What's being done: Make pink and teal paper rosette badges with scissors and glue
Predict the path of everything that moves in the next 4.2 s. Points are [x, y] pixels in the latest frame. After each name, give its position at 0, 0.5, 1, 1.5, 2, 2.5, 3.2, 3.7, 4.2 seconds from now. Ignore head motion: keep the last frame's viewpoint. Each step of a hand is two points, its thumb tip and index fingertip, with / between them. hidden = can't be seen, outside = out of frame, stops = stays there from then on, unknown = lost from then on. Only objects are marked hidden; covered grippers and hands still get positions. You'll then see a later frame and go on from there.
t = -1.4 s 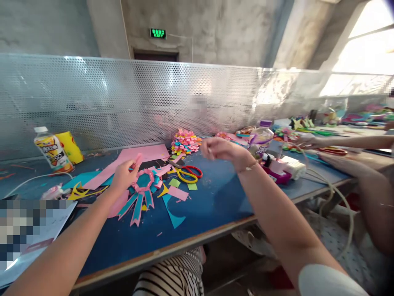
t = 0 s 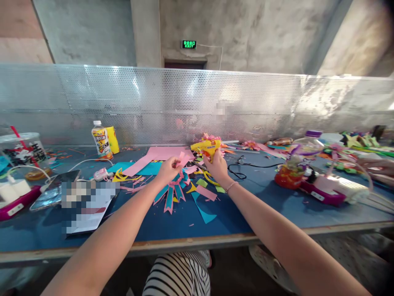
left hand: [182, 166]/[181, 162] [182, 165]/[181, 162] [181, 164]/[180, 162] [178, 160]/[174, 154] [178, 160]/[177, 158] [181, 162]/[181, 161] [181, 162]/[180, 160] [179, 161]/[179, 159] [179, 159]/[177, 157]

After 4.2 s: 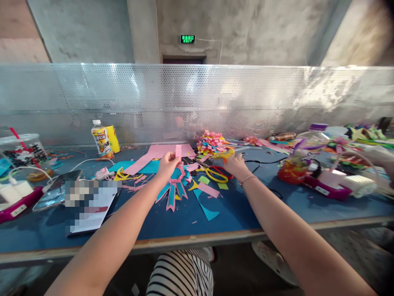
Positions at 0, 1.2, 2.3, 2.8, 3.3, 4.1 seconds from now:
pink and teal paper rosette: [174, 181] [175, 179] [179, 159] [190, 160] [187, 157] [183, 153]
short pink paper strip: [179, 151] [197, 156] [206, 147] [202, 161] [202, 155] [217, 141]
left hand: [179, 157]/[178, 155] [172, 171]/[170, 163] [174, 158]/[176, 141] [181, 161]/[187, 145] unknown

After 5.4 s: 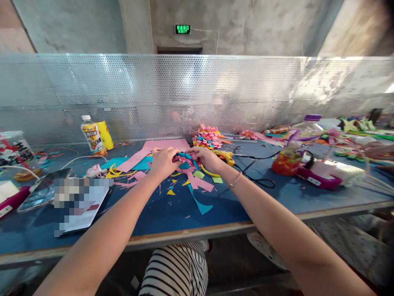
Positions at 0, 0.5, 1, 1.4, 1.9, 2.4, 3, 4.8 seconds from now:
pink and teal paper rosette: [182, 159] [182, 159] [179, 151] [177, 147] [178, 151] [179, 142] [185, 149] [184, 167]
left hand: [182, 161]/[180, 156] [183, 161]/[180, 157] [172, 155]/[177, 155] [173, 155]/[178, 158] [173, 155]/[177, 156] [175, 147]/[170, 147] [173, 144]/[173, 144] [150, 162]/[149, 163]
right hand: [195, 157]/[186, 155] [193, 157]/[184, 155] [189, 163]/[182, 151] [185, 165]/[178, 153] [185, 165]/[179, 156] [186, 153]/[194, 133] [188, 152]/[194, 140] [196, 162]/[196, 158]

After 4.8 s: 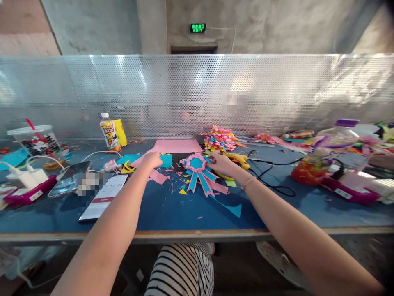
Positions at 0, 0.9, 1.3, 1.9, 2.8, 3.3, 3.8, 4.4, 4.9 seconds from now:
pink and teal paper rosette: [197, 169] [192, 174] [189, 175] [173, 175] [174, 180] stops
yellow hot glue gun: [237, 159] [237, 159] [237, 159] [237, 159] [237, 159] [237, 150] [237, 143] [217, 139] [216, 139]
narrow pink paper strip: hidden hidden hidden [196, 164] [200, 160] [190, 150] [187, 150] [190, 154] [190, 153]
left hand: [162, 161]/[161, 162] [192, 169]/[190, 158] [179, 167]/[183, 154] [174, 157]/[174, 157] [198, 167]/[198, 167] [186, 156]/[186, 157] [184, 155]/[185, 155] [186, 157]/[187, 160] [187, 156]/[187, 160]
right hand: [208, 164]/[208, 160] [218, 165]/[215, 162] [211, 166]/[202, 157] [206, 178]/[199, 174] [199, 163]/[196, 157] unknown

